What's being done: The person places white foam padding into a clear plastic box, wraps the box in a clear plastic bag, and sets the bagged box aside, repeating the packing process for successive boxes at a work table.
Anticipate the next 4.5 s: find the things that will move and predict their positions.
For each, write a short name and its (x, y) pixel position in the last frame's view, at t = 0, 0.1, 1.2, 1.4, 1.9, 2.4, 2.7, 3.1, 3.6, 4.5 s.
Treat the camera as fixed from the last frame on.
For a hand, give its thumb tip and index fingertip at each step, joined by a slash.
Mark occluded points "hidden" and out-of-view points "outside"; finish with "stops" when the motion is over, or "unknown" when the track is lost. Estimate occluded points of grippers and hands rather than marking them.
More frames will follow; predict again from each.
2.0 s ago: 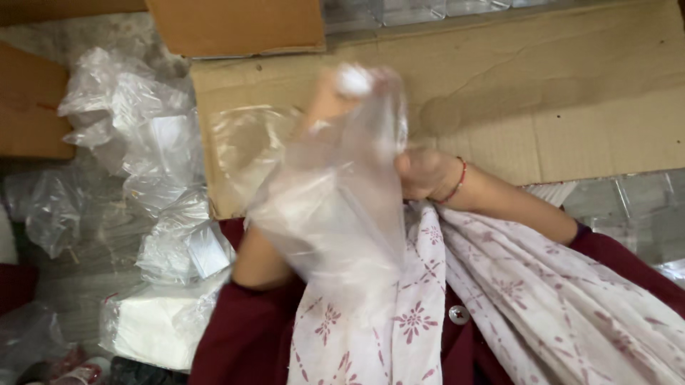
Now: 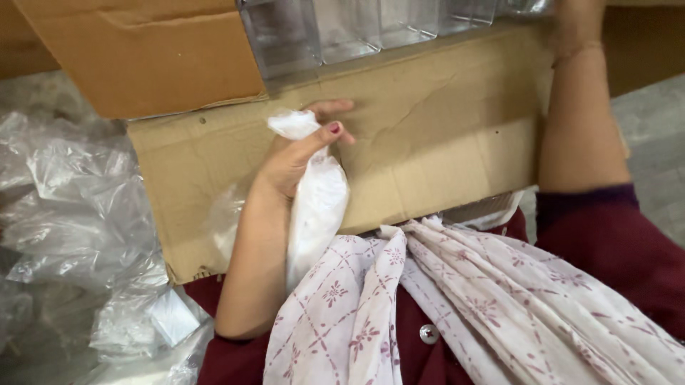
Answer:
white bundle of plastic bags: (319, 198) (321, 197) (316, 213) (315, 216) (316, 219) (318, 220) (315, 226) (314, 231) (267, 216) (311, 190)
clear plastic box: hidden hidden (316, 136) (316, 142) (317, 144) (338, 145) (332, 149) (330, 151) (339, 102) (345, 81)
clear plastic lid: hidden hidden (347, 125) (353, 135) (375, 115) (346, 131) (339, 137) (335, 139) (339, 95) (346, 76)
left hand: (337, 128)/(345, 106) (340, 126)/(348, 105) (296, 168)/(306, 131) (294, 166)/(308, 139) (283, 176)/(304, 162) (320, 176)/(315, 123) (325, 181)/(307, 113) (326, 183)/(302, 118) (260, 149)/(214, 106) (302, 118)/(281, 118)

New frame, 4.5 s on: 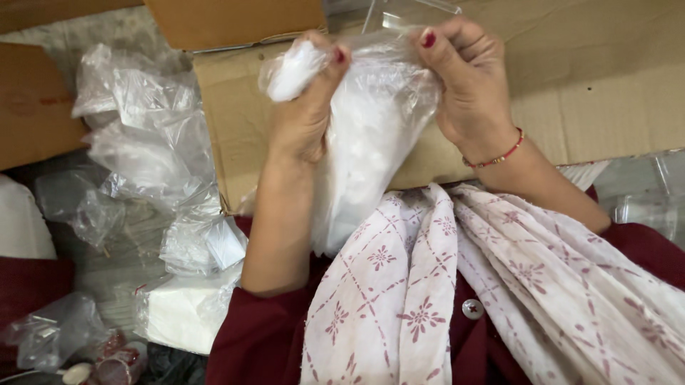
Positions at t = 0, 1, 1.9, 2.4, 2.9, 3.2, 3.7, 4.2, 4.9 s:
white bundle of plastic bags: (359, 139) (336, 132) (367, 198) (252, 190) (147, 279) (186, 258) (338, 155) (340, 170) (342, 170)
clear plastic box: (407, 21) (411, 42) (430, 124) (250, 94) (139, 174) hidden hidden hidden hidden
clear plastic lid: (409, 15) (415, 14) (459, 91) hidden hidden hidden hidden hidden hidden
clear plastic bag: (380, 91) (400, 102) (409, 107) (246, 88) (139, 174) hidden hidden hidden hidden
clear plastic box: outside outside outside outside (473, 16) (356, 59) (347, 68) stops
left hand: (357, 62)/(336, 61) (360, 15)/(357, 7) (419, 107)/(416, 88) (211, 126)/(184, 114) (117, 214)/(73, 202) (143, 197)/(89, 192) (329, 59)/(337, 31) (327, 85)/(311, 63) (328, 77)/(345, 75)
right hand: (432, 40)/(431, 44) (465, 23)/(455, 12) (444, 97)/(413, 104) (428, 32)/(448, 16) (463, 27)/outside (388, 103)/(369, 69) (375, 102)/(378, 45) (396, 66)/(396, 58) (407, 42)/(405, 81)

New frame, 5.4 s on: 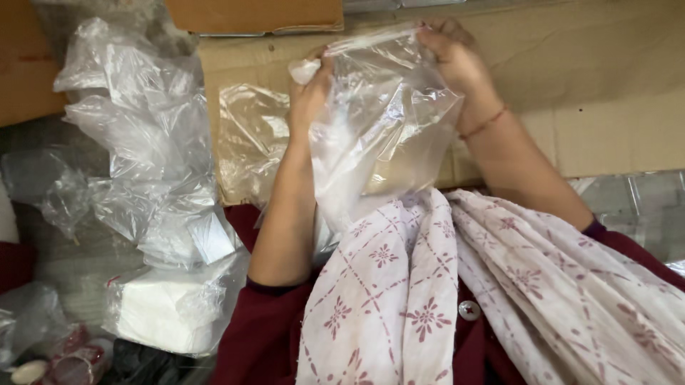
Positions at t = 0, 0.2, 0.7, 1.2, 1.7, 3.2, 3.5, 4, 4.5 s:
white bundle of plastic bags: (334, 160) (332, 191) (319, 195) (314, 196) (134, 284) (347, 161) (361, 167) (359, 163) (364, 171)
clear plastic box: (377, 75) (388, 100) (389, 210) (405, 51) hidden hidden hidden hidden hidden
clear plastic bag: (380, 123) (391, 135) (371, 180) (406, 50) hidden hidden hidden hidden hidden
clear plastic box: hidden hidden hidden hidden hidden (613, 12) (380, 89) (368, 81) (381, 92)
clear plastic lid: hidden hidden hidden hidden hidden (657, 11) (405, 67) (466, 56) (444, 64)
left hand: (333, 50)/(329, 38) (322, 88)/(323, 66) (334, 86)/(341, 73) (331, 150)/(308, 87) (115, 186)/(54, 170) (340, 82)/(354, 37) (364, 113)/(371, 84) (344, 106)/(376, 81) (345, 113)/(376, 81)
right hand: (420, 19)/(426, 10) (450, 68)/(436, 54) (427, 147)/(403, 147) (421, 99)/(412, 73) (410, 115)/(396, 75) outside (404, 95)/(402, 4) (512, 49)/outside (453, 60)/(417, 7)

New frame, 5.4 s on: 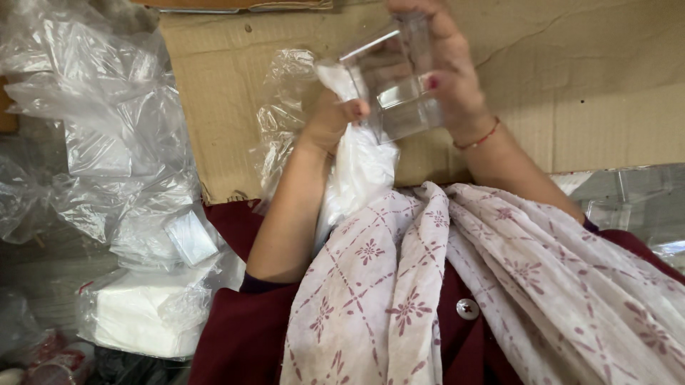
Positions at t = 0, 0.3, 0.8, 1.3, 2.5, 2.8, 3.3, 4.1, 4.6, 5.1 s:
white bundle of plastic bags: (362, 160) (361, 161) (360, 161) (361, 160) (340, 170) (289, 150) (333, 164) (348, 165) (344, 158) (322, 145)
clear plastic box: (385, 83) (392, 89) (392, 87) (390, 86) (362, 87) (365, 36) (371, 41) (374, 92) (367, 73) (339, 42)
clear plastic lid: (420, 70) (415, 76) (415, 75) (405, 74) (375, 74) (368, 29) (376, 33) (393, 76) (586, 70) (633, 189)
left hand: (361, 104)/(361, 82) (367, 113)/(369, 69) (369, 111)/(369, 87) (372, 113)/(368, 47) (351, 115)/(333, 62) (225, 55)/(208, 33) (343, 86)/(316, 47) (354, 124)/(344, 54) (311, 123)/(366, 45) (256, 69)/(340, 28)
right hand: (426, 74)/(407, 6) (421, 93)/(402, 24) (428, 84)/(406, 18) (422, 77)/(397, 11) (376, 98)/outside (355, 83)/outside (357, 83)/(341, 8) (396, 82)/(359, 13) (585, 50)/(527, 37) (628, 216)/(654, 216)

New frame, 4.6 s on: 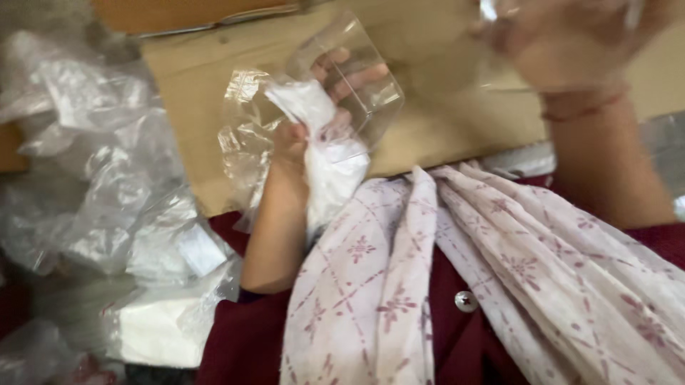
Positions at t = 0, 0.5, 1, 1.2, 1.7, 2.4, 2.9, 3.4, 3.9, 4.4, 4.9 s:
white bundle of plastic bags: (334, 160) (314, 151) (329, 156) (339, 153) (364, 144) (371, 146) (368, 147) (375, 149) stops
clear plastic box: (345, 77) (331, 55) (349, 69) (361, 68) (381, 69) (395, 72) (392, 75) (417, 76) (417, 72) (408, 85) (407, 82)
clear plastic lid: (557, 43) (635, 152) hidden hidden hidden hidden hidden hidden hidden hidden hidden
clear plastic lid: hidden hidden hidden hidden hidden (487, 14) (483, 21) (443, 51) (441, 51) (468, 45) (468, 38)
left hand: (297, 131)/(341, 50) (240, 88)/(315, 38) (287, 96)/(354, 41) (304, 97)/(363, 41) (341, 85)/(372, 78) (364, 89)/(379, 91) (365, 93)/(375, 88) (383, 115)/(385, 35) (387, 108)/(374, 19) (387, 116)/(384, 33) (379, 115)/(373, 36)
right hand: (551, 24)/(495, 19) (632, 180)/(661, 177) (606, 139)/(656, 113) (582, 126)/(657, 83) outside outside (523, 9)/outside (446, 75)/outside (454, 67)/outside (499, 51)/outside (488, 48)/outside

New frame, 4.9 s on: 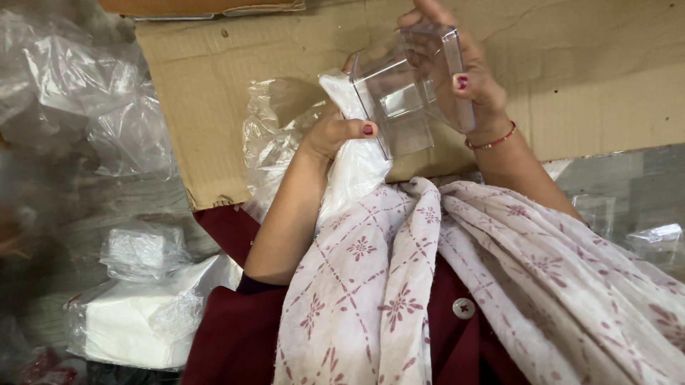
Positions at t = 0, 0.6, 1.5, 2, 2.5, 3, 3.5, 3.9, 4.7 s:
white bundle of plastic bags: (356, 163) (359, 164) (324, 153) (329, 105) (304, 93) (334, 101) (349, 101) (333, 107) (323, 151)
clear plastic box: (391, 105) (404, 100) (367, 49) outside outside outside outside outside (404, 68)
clear plastic lid: (441, 77) (419, 87) (377, 39) outside outside outside outside outside (407, 21)
clear plastic bag: hidden hidden hidden hidden hidden (337, 47) (364, 39) (369, 49) (409, 100)
left hand: (365, 131)/(364, 59) (379, 130)/(379, 53) (357, 109)/(305, 12) outside (245, 21)/outside outside (345, 6)/outside outside (332, 23)/outside
right hand: (457, 87)/(421, 10) (438, 98)/(403, 18) (377, 90)/outside (310, 128)/outside (319, 140)/(309, 144) (365, 14)/outside outside outside (476, 44)/(463, 15)

